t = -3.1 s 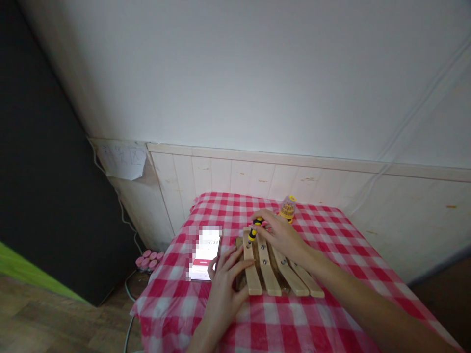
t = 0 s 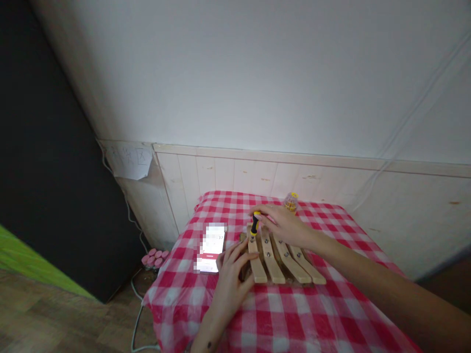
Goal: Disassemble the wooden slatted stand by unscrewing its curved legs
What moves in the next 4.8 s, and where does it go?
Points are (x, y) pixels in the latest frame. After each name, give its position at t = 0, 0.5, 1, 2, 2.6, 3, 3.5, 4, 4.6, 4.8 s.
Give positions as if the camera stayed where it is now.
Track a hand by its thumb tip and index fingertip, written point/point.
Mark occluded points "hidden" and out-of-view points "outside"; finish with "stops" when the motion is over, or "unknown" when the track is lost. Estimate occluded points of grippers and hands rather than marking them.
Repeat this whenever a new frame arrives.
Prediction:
right hand: (255, 214)/(249, 216) (250, 215)/(253, 220) (253, 221)/(248, 221) (250, 221)/(247, 218) (246, 215)/(250, 215) (248, 219)/(246, 221) (250, 215)/(253, 222) (258, 222)/(251, 225) (245, 215)/(245, 217) (247, 215)/(245, 212)

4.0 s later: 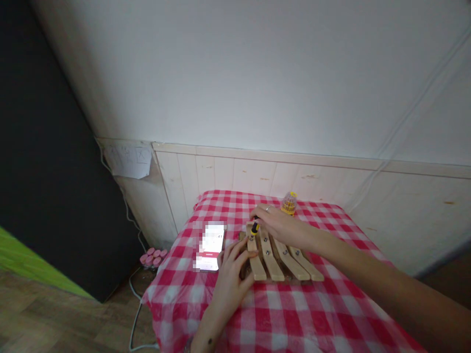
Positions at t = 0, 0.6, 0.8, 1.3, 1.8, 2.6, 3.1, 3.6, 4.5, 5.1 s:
right hand: (257, 221)/(251, 224) (245, 214)/(244, 216) (246, 214)/(244, 211) (252, 223)/(247, 225) (247, 212)/(241, 207) (253, 217)/(246, 217) (246, 218)/(246, 217) (252, 223)/(243, 223) (255, 219)/(242, 216) (250, 223)/(248, 223)

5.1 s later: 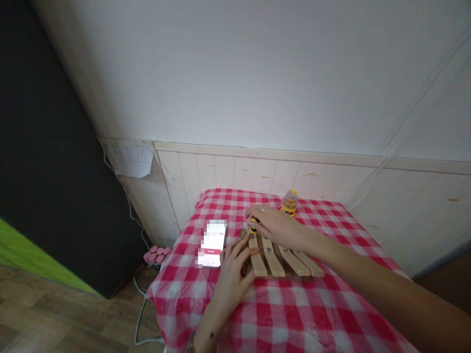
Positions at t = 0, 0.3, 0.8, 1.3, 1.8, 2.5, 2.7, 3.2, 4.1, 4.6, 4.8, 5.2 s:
right hand: (250, 220)/(248, 220) (250, 225)/(245, 227) (254, 213)/(253, 211) (252, 218)/(248, 218) (252, 211)/(252, 214) (246, 223)/(240, 222) (244, 220)/(239, 219) (252, 214)/(244, 213) (252, 218)/(238, 210) (252, 214)/(245, 214) (251, 215)/(240, 213) (250, 217)/(241, 213)

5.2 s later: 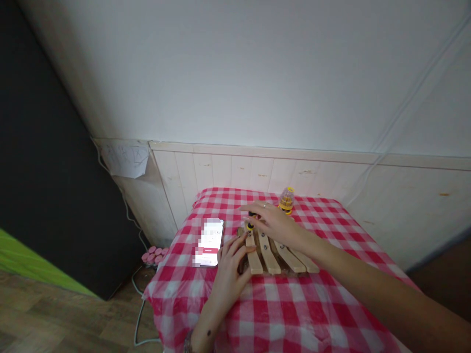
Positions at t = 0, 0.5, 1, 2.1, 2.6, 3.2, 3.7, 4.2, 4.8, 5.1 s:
right hand: (246, 216)/(238, 212) (250, 219)/(237, 215) (245, 210)/(247, 206) (248, 214)/(232, 210) (243, 209)/(238, 205) (252, 213)/(240, 212) (241, 209)/(233, 205) (247, 212)/(252, 214) (244, 218)/(242, 216) (243, 215)/(236, 210)

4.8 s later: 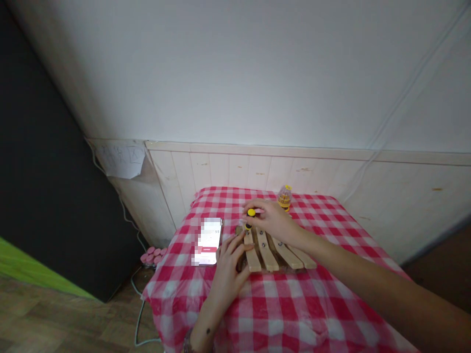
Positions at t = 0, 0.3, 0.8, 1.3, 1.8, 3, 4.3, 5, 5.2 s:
yellow and black screwdriver: (250, 218) (246, 218) (246, 224) (246, 221) (249, 219) (249, 216) (256, 229) stops
left hand: (246, 264)/(253, 247) (246, 264)/(254, 248) (246, 264)/(254, 247) (247, 263)/(254, 248) (246, 264)/(254, 247) (247, 263)/(255, 248) (260, 266)/(249, 238) stops
right hand: (242, 216)/(240, 214) (240, 213)/(234, 208) (243, 215)/(240, 216) (247, 215)/(229, 206) (244, 204)/(241, 209) (238, 205)/(239, 211) (258, 220)/(245, 214) (254, 223)/(246, 224) (249, 219)/(245, 225)

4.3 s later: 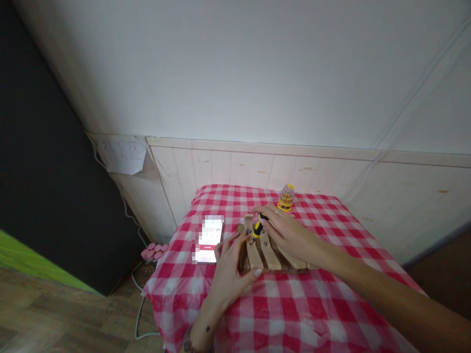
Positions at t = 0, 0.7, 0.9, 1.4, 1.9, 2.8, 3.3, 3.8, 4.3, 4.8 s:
right hand: (261, 219)/(247, 213) (256, 223)/(248, 223) (251, 218)/(248, 223) (244, 221)/(246, 222) (247, 221)/(240, 219) (246, 224)/(241, 222) (255, 219)/(242, 204) (252, 217)/(245, 212) (254, 221)/(245, 220) (249, 212)/(246, 215)

